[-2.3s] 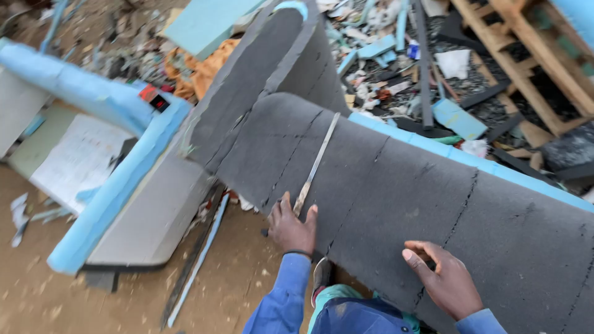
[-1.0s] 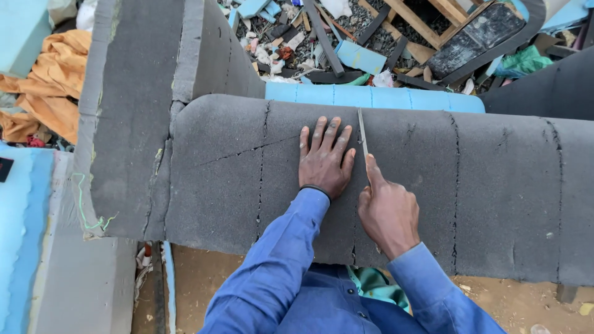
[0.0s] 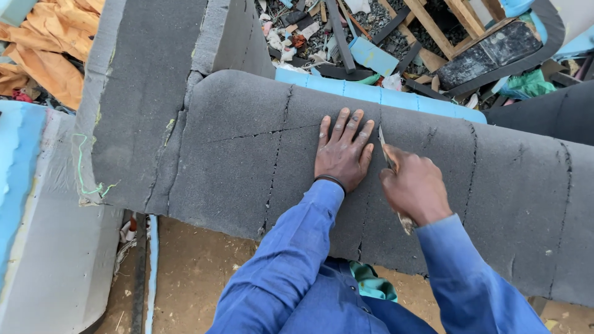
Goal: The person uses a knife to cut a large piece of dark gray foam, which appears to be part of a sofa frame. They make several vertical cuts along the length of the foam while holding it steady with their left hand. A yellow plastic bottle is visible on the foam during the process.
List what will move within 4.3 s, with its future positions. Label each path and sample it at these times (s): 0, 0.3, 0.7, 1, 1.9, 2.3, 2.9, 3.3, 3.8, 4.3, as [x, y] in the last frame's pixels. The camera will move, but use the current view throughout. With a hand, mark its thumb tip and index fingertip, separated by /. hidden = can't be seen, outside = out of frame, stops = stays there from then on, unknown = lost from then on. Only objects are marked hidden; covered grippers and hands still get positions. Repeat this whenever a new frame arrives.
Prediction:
long knife with worn handle: [390, 160] [389, 163] [390, 168] [382, 165] [388, 171] [384, 177] [382, 177] [381, 184] [380, 190] [383, 193]
left hand: [372, 144]/[371, 122] [373, 146]/[372, 123] [374, 145]/[373, 124] [373, 146]/[373, 124] [374, 146]/[372, 125] [373, 147]/[371, 126] [373, 146]/[371, 124] [374, 147]/[372, 124] [370, 158]/[369, 126] [369, 177]/[365, 145]
right hand: [390, 173]/[385, 146] [389, 183]/[385, 156] [389, 193]/[385, 164] [376, 181]/[380, 157] [389, 185]/[384, 160] [388, 194]/[383, 167] [380, 188]/[379, 164] [377, 197]/[378, 172] [380, 206]/[378, 177] [379, 210]/[380, 179]

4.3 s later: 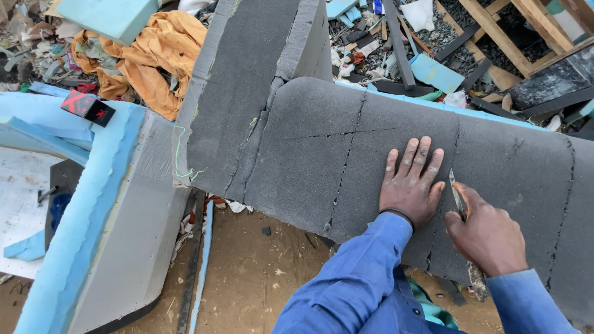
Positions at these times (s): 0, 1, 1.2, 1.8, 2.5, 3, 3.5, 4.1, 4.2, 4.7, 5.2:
long knife with worn handle: [459, 201] [467, 210] [458, 200] [460, 225] [456, 235] [453, 238] [485, 184] [471, 141] [478, 150] [471, 177] [470, 189]
right hand: [456, 217]/[455, 187] [472, 230]/[467, 198] [459, 215]/[456, 187] [462, 241]/[458, 208] [461, 261]/[453, 222] [451, 259]/[449, 224] [487, 209]/[481, 177] [464, 137]/[457, 128] [461, 135]/[456, 130] [458, 150]/[456, 140] [453, 160]/[453, 150]

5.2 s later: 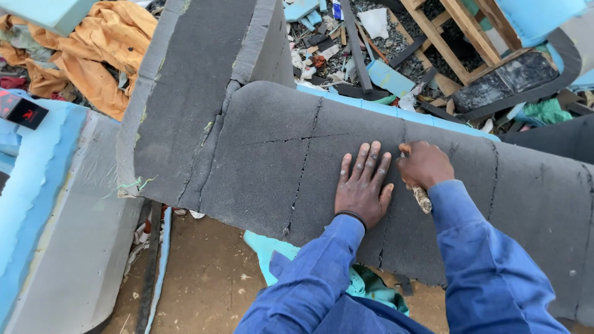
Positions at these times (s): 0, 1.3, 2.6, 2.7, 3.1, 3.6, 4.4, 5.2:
long knife with worn handle: [415, 187] [399, 212] [395, 229] [395, 232] [395, 231] [396, 252] [387, 245] [386, 280]
left hand: [393, 185]/[388, 154] [390, 184]/[388, 154] [388, 184]/[387, 154] [388, 183]/[387, 154] [387, 182]/[387, 154] [380, 219]/[379, 188] [380, 213]/[378, 183] [380, 214]/[379, 184]
right hand: [400, 161]/[400, 151] [396, 221]/[397, 196] [393, 242]/[392, 213] [389, 243]/[392, 213] [396, 248]/[395, 217] [395, 291]/[398, 248] [384, 256]/[387, 224] [386, 311]/[389, 269]

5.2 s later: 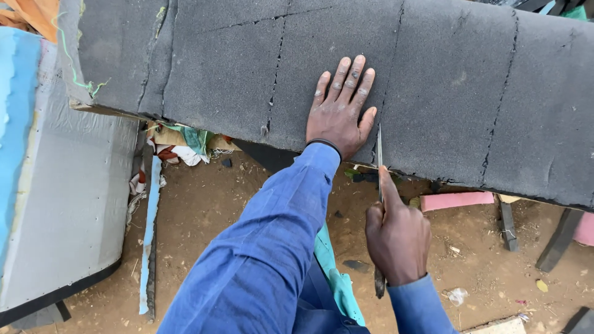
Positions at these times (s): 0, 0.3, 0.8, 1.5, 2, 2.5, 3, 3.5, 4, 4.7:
long knife with worn handle: [381, 176] [376, 164] [371, 175] [366, 180] [376, 235] [507, 128] [541, 74] [528, 43] [532, 64] [499, 103]
left hand: [374, 109]/[373, 70] [374, 107]/[373, 68] [374, 110]/[372, 71] [375, 110]/[373, 72] [378, 111]/[378, 71] [407, 93]/[401, 61] [502, 60]/[501, 24] [505, 56]/[492, 27] [507, 53]/[495, 24] [504, 52]/[496, 22]
right hand: [380, 208]/[384, 164] [374, 183]/[379, 145] [365, 199]/[374, 158] [358, 215]/[369, 183] [362, 280]/[378, 251] [499, 165]/[509, 127] [536, 113]/[537, 75] [536, 69]/[523, 43] [540, 89]/[527, 64] [502, 120]/[500, 87]

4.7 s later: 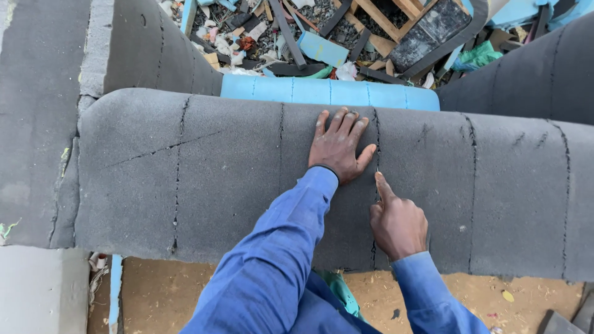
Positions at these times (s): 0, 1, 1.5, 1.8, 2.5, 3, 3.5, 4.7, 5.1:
long knife with worn handle: [378, 190] [375, 232] [372, 251] [377, 319] [449, 201] [465, 187] [506, 170] [472, 181] [464, 229]
left hand: [374, 147]/[364, 120] [374, 147]/[365, 119] [375, 146]/[366, 117] [374, 148]/[365, 119] [501, 246]/[476, 244] [523, 230]/[498, 224] [475, 131]/[466, 118] [462, 126]/[453, 118] [464, 128]/[455, 116]
right hand: [380, 207]/[378, 175] [378, 267]/[378, 227] [376, 294]/[376, 254] outside/[381, 331] [444, 257]/[446, 249] [459, 230]/[466, 210] [511, 205]/[507, 174] [478, 209]/[472, 176] [470, 269]/[468, 231]

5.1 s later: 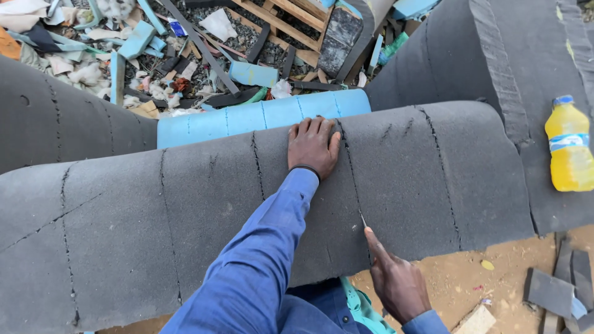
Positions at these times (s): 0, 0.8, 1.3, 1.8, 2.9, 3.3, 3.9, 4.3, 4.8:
long knife with worn handle: [366, 227] [363, 238] [368, 260] [369, 265] [384, 282] [393, 270] [235, 258] [242, 265] [221, 250]
left hand: [338, 134]/[332, 123] [359, 239]/[346, 206] [359, 237]/[348, 206] [360, 237]/[348, 205] [356, 231]/[337, 199] [239, 231]/[183, 233] [236, 245]/[190, 230] [143, 222]/[84, 230] [141, 228]/[92, 229]
right hand: [377, 265]/[369, 227] [368, 278]/[364, 241] [373, 300]/[368, 261] [374, 305]/[368, 265] [448, 250]/[458, 265] [401, 305]/[380, 272] [254, 290]/[236, 255] [259, 295]/[244, 262] [242, 277]/[222, 245]

